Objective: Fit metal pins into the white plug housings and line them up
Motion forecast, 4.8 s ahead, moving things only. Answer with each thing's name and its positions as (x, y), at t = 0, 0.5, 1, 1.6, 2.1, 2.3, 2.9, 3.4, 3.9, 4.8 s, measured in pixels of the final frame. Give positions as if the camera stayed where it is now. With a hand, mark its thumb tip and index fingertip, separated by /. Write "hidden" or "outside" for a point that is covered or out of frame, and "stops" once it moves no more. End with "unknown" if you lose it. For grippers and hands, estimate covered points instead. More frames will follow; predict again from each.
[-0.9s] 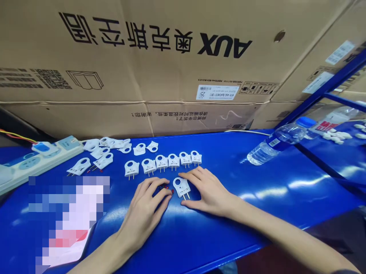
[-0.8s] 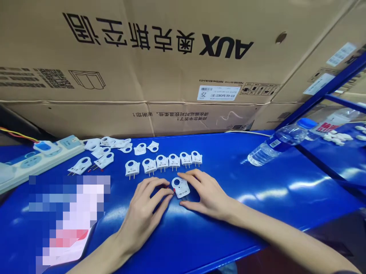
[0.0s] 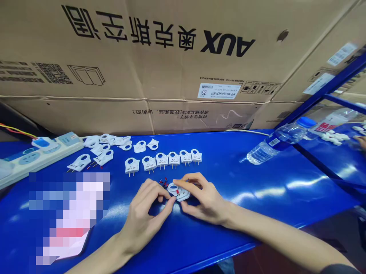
white plug housing: (179, 192) (180, 194) (210, 150) (208, 155) stops
white plug housing: (196, 155) (196, 155) (196, 155) (196, 155) (196, 155) (196, 155) (197, 151) (180, 175) (177, 182) (175, 188)
small red-tipped metal pin: hidden hidden hidden hidden hidden hidden hidden (165, 184) (172, 185) (174, 187)
left hand: (172, 195)/(169, 202) (172, 195)/(173, 191) (164, 189)/(167, 181) (164, 189)/(168, 186) (166, 192)/(171, 190) (164, 193)/(170, 191) (159, 187)/(163, 186) (162, 183)/(163, 180) (166, 190)/(172, 187) (166, 191)/(173, 187)
right hand: (184, 199)/(173, 182) (184, 202)/(174, 182) (210, 156)/(209, 144) (207, 160)/(207, 149) (198, 165)/(200, 145) (195, 168)/(194, 150) (197, 162)/(196, 146) (183, 188)/(179, 174) (181, 196)/(174, 179) (178, 204)/(176, 191)

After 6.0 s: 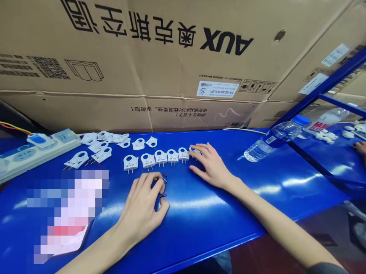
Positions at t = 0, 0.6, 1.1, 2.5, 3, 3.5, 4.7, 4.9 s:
white plug housing: (184, 154) (178, 183) (177, 185) (187, 153) (184, 154) stops
white plug housing: (173, 155) (173, 155) (173, 155) (173, 155) (173, 155) (173, 155) (173, 180) (174, 179)
left hand: (160, 196)/(162, 195) (162, 188)/(166, 189) (167, 188)/(172, 188) (161, 185)/(165, 182) (163, 185)/(167, 180) (163, 185)/(167, 181) (163, 184)/(167, 182) (165, 187)/(167, 187)
right hand: (191, 166)/(188, 153) (184, 197)/(178, 188) (177, 204)/(171, 178) (186, 165)/(186, 153) (185, 166)/(181, 152) (185, 166)/(181, 157) (178, 193)/(171, 177) (177, 194)/(170, 172)

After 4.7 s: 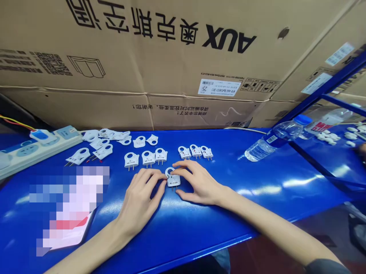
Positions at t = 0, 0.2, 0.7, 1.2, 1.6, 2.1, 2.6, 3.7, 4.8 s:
white plug housing: (173, 177) (174, 176) (175, 178) (174, 182) (174, 181) (173, 182) (173, 175) (174, 156) (174, 154)
right hand: (178, 190)/(171, 174) (177, 191)/(170, 170) (177, 193)/(170, 172) (176, 192)/(170, 175) (177, 190)/(170, 176) (176, 193)/(171, 181) (177, 186)/(177, 181) (178, 179)/(174, 168) (168, 177)/(160, 161)

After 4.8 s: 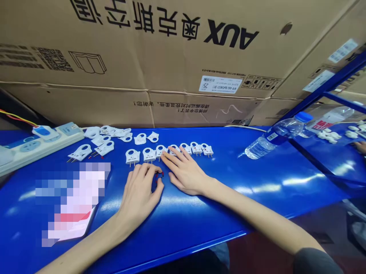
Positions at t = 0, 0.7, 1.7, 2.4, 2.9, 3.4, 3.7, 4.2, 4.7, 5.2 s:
white plug housing: (161, 151) (168, 168) (167, 174) (167, 163) (160, 150) stops
white plug housing: (149, 154) (149, 154) (149, 154) (149, 154) (149, 154) (149, 154) (149, 154) (166, 164) (176, 175) (175, 174)
left hand: (158, 177)/(161, 174) (166, 179)/(168, 179) (161, 173)/(162, 174) (157, 176)/(159, 173) (156, 179)/(159, 177) (155, 180)/(158, 180) (155, 177)/(158, 175) (155, 175)/(159, 169) (159, 175)/(165, 167) (162, 177)/(170, 177)
right hand: (169, 174)/(161, 158) (176, 174)/(172, 173) (176, 178)/(174, 181) (175, 169)/(179, 176) (166, 155)/(166, 159) (162, 159)/(157, 156) (153, 162)/(152, 158) (174, 171)/(171, 170) (180, 184)/(178, 173) (180, 182)/(179, 173)

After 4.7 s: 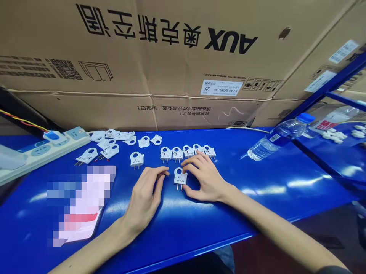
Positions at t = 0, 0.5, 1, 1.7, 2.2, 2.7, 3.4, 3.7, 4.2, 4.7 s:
white plug housing: (180, 177) (179, 175) (175, 177) (176, 173) (175, 173) (175, 175) (174, 164) (156, 155) (151, 156) (152, 156)
left hand: (163, 176)/(170, 169) (167, 179)/(174, 179) (166, 180)/(176, 174) (166, 177)/(172, 174) (167, 177)/(171, 173) (168, 178)/(172, 176) (166, 179)/(169, 172) (155, 191)/(151, 178) (152, 204)/(158, 191) (154, 208)/(160, 200)
right hand: (184, 186)/(182, 175) (184, 184)/(183, 175) (182, 183)/(179, 176) (184, 179)/(181, 173) (184, 179)/(182, 174) (184, 180)/(180, 177) (181, 171)/(177, 166) (162, 162)/(160, 158) (155, 161)/(155, 155) (138, 168)/(137, 164)

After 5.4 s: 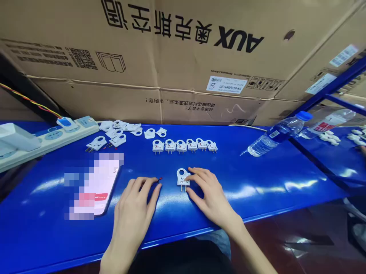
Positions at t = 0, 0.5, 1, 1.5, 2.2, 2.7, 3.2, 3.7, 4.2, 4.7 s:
white plug housing: (183, 177) (181, 181) (182, 181) (180, 186) (176, 191) (176, 191) (175, 192) (175, 192) (170, 173) (142, 146)
small red-tipped metal pin: (160, 180) (170, 183) (171, 184) (176, 188) (176, 189) (176, 189) (177, 191) (176, 194) hidden hidden
left hand: (159, 186)/(159, 180) (165, 191)/(167, 183) (169, 189)/(167, 182) (172, 192)/(174, 187) (170, 193)/(177, 190) (170, 195)/(178, 190) (173, 197)/(179, 192) (171, 198)/(177, 194) (152, 188)/(153, 178) (157, 192)/(159, 184)
right hand: (188, 189)/(185, 182) (190, 190)/(184, 185) (190, 191)/(185, 182) (188, 193)/(183, 183) (186, 197)/(179, 188) (185, 198)/(179, 190) (185, 200)/(180, 191) (185, 203)/(178, 192) (178, 185)/(174, 179) (145, 150)/(144, 147)

